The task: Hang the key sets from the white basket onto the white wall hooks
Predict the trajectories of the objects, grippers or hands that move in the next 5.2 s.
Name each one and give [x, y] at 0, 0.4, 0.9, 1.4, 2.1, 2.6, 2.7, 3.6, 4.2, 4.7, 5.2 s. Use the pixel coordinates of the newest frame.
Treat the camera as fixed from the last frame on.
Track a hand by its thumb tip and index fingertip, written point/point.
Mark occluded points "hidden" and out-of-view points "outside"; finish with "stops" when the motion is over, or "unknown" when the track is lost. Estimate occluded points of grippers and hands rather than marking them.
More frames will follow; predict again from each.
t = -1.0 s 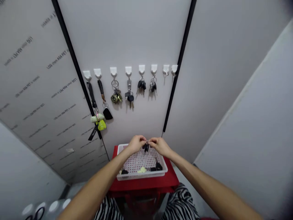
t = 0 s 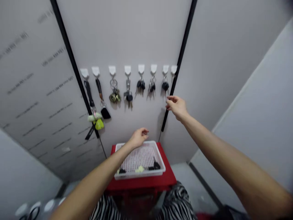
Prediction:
black strap keychain with green charms: [96, 119] [96, 119] [96, 119] [96, 119] [96, 119] [96, 119] [96, 119] [103, 121] [89, 112] [114, 140] [131, 158]
black fob with braided strap: [105, 112] [105, 112] [105, 112] [105, 112] [105, 112] [105, 112] [105, 112] [109, 113] [99, 110] [128, 149] hidden
keychain with brass wheel charm: [114, 96] [114, 96] [114, 96] [114, 96] [114, 96] [113, 95] [113, 95] [110, 94] [114, 76] [116, 133] [142, 152]
small ring of black keys: [156, 166] [150, 168] [152, 167] [161, 121] [172, 86] stops
left hand: [148, 137]/[149, 134] [144, 171]/[146, 172] [147, 170]/[150, 169] [157, 129]/[158, 124] [161, 113]/[162, 108] [123, 88]/[107, 67] [122, 85]/[102, 61] [98, 102]/[96, 98] [96, 89]/[94, 85] [131, 153]/[131, 146] [129, 150]/[130, 141]
right hand: [165, 104]/[163, 102] [155, 169]/[153, 168] [157, 166]/[157, 167] [163, 115]/[163, 118] [176, 79]/[176, 80] [140, 91]/[152, 66] [131, 87]/[146, 60] [111, 90]/[111, 92] [113, 64]/[113, 68] [123, 124]/[122, 127] unknown

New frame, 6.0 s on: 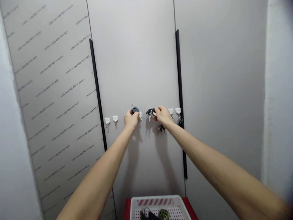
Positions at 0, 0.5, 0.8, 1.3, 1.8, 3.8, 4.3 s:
keys with long silver clip: [135, 111] [151, 143] [156, 196] hidden hidden hidden hidden
bunch of black-headed keys: [152, 112] [150, 113] [151, 161] hidden hidden hidden hidden
black and silver key bunch: [161, 128] [161, 128] [161, 128] [161, 128] [163, 112] hidden hidden
keys with round black heads: [172, 126] [172, 126] [172, 126] [173, 125] [173, 110] hidden hidden
small ring of black keys: [180, 122] [180, 122] [180, 122] hidden hidden [173, 112] hidden
left hand: [137, 113]/[137, 114] [150, 147]/[152, 149] [153, 204]/[158, 205] [163, 132]/[156, 126] [162, 110]/[164, 113] outside [148, 184]/[152, 191]
right hand: [156, 109]/[154, 113] [151, 108]/[150, 111] [153, 155]/[153, 160] [173, 124]/[177, 120] [174, 110]/[173, 112] [172, 115]/[172, 118] [164, 177]/[165, 194]

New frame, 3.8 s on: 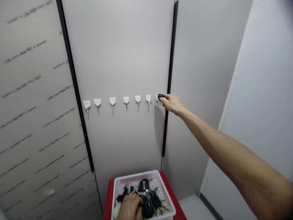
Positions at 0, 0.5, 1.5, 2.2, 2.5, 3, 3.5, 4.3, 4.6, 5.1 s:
black strap keychain with green charms: [117, 211] [117, 211] [117, 211] [124, 208] [126, 208] [126, 208] [126, 208] [126, 208] [126, 208] [130, 204]
black fob with braided strap: hidden hidden hidden [122, 179] [127, 178] [125, 182] [89, 148] [90, 143] stops
left hand: [138, 209]/[143, 205] [132, 165]/[135, 171] [127, 187]/[125, 191] [122, 179]/[123, 174] [128, 176]/[129, 172] [122, 166]/[124, 163] [86, 133]/[91, 135] [89, 148]/[91, 143] [117, 196]/[120, 189] [125, 208]/[127, 208]
right hand: [160, 100]/[160, 104] [147, 158]/[147, 172] [135, 186]/[138, 191] [126, 215]/[127, 209] [131, 184]/[129, 174] [120, 158]/[117, 161] [83, 121]/[86, 128] [94, 134]/[95, 135] [125, 190]/[123, 191] [135, 205]/[132, 196]

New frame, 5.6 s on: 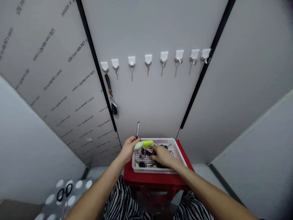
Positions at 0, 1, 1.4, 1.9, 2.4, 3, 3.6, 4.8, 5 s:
black strap keychain with green charms: [144, 145] [147, 152] [139, 141] [118, 108] [120, 111] stops
keys with long silver clip: hidden hidden hidden hidden hidden hidden [157, 152] [149, 138] [144, 134]
left hand: [141, 138]/[140, 140] [150, 128]/[153, 128] [139, 116]/[141, 119] [113, 72]/[114, 79] [119, 96]/[117, 92] [150, 152]/[153, 149] [153, 156]/[158, 153] [147, 130]/[152, 129] [141, 119]/[146, 118]
right hand: [151, 157]/[149, 151] [155, 118]/[151, 112] [140, 108]/[139, 111] [116, 68]/[116, 67] [124, 88]/[124, 86] [163, 152]/[160, 151] [163, 154]/[160, 153] [147, 137]/[145, 135] [142, 127]/[142, 132]

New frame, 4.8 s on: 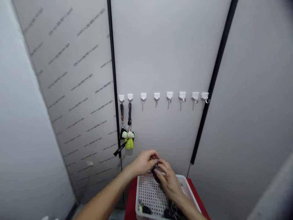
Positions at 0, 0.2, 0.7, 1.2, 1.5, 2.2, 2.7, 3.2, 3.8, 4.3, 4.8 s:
keychain with brass wheel charm: hidden hidden hidden hidden hidden [162, 188] [165, 195] [161, 174] [165, 156] [158, 115] [156, 119]
keys with long silver clip: [156, 172] [151, 166] [145, 118] [146, 119] [142, 116] stops
left hand: [155, 162]/[159, 162] [149, 149]/[154, 149] [145, 124]/[142, 115] [144, 130]/[142, 120] [154, 178]/[153, 166] [160, 193]/[161, 183] [164, 197]/[164, 191] [161, 167]/[161, 165] [149, 148]/[149, 146] [158, 115]/[158, 107] [158, 163]/[160, 155]
right hand: [155, 170]/[151, 167] [150, 158]/[149, 163] [143, 109]/[143, 114] [143, 111]/[141, 115] [159, 154]/[156, 152] [166, 182]/[167, 186] [175, 172]/[176, 176] [163, 183]/[157, 181] [166, 144]/[164, 147] [159, 101]/[159, 102] [168, 144]/[164, 141]

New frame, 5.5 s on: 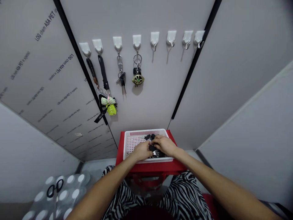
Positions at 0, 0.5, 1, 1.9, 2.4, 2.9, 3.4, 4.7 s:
black and silver key bunch: hidden hidden hidden hidden [144, 140] [145, 139] [145, 136] [169, 61]
keys with round black heads: [153, 147] [151, 136] [154, 127] [152, 58] [152, 64] stops
left hand: [151, 154]/[152, 147] [144, 137]/[145, 136] [139, 134]/[140, 131] [148, 59]/[151, 50] [140, 132]/[143, 128] [142, 142]/[143, 139] [141, 132]/[142, 133] [159, 103]/[158, 93]
right hand: [155, 146]/[151, 145] [153, 132]/[152, 135] [156, 122]/[156, 125] [156, 44]/[155, 44] [156, 126]/[153, 125] [147, 140]/[146, 137] [147, 133]/[146, 136] [174, 81]/[171, 78]

